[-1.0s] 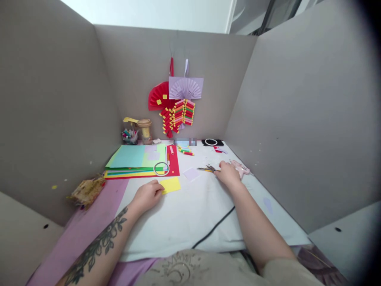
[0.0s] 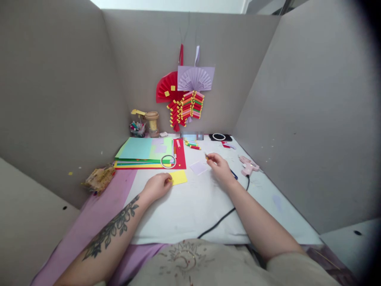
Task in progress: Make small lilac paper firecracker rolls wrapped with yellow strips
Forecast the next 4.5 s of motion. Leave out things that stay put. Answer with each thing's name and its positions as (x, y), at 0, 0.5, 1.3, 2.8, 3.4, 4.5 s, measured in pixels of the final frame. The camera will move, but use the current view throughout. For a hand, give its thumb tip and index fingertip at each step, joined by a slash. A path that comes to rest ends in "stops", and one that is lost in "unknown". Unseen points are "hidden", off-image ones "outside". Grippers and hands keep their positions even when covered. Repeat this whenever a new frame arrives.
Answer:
small yellow paper sheet: (178, 177) (170, 177) (171, 175) (172, 175) (172, 175) (172, 178)
thin yellow-handled craft tool: (211, 160) (189, 173) (191, 178) (187, 181) (181, 186) (177, 199)
left hand: (169, 183)/(171, 181) (161, 179)/(163, 179) (171, 183)/(177, 183) (168, 183)/(177, 181) (167, 184)/(176, 182) (164, 185)/(169, 180)
right hand: (209, 160)/(206, 157) (194, 174)/(190, 173) (193, 177)/(189, 175) (191, 182)/(187, 181) (184, 186)/(181, 185) (180, 180)/(178, 181)

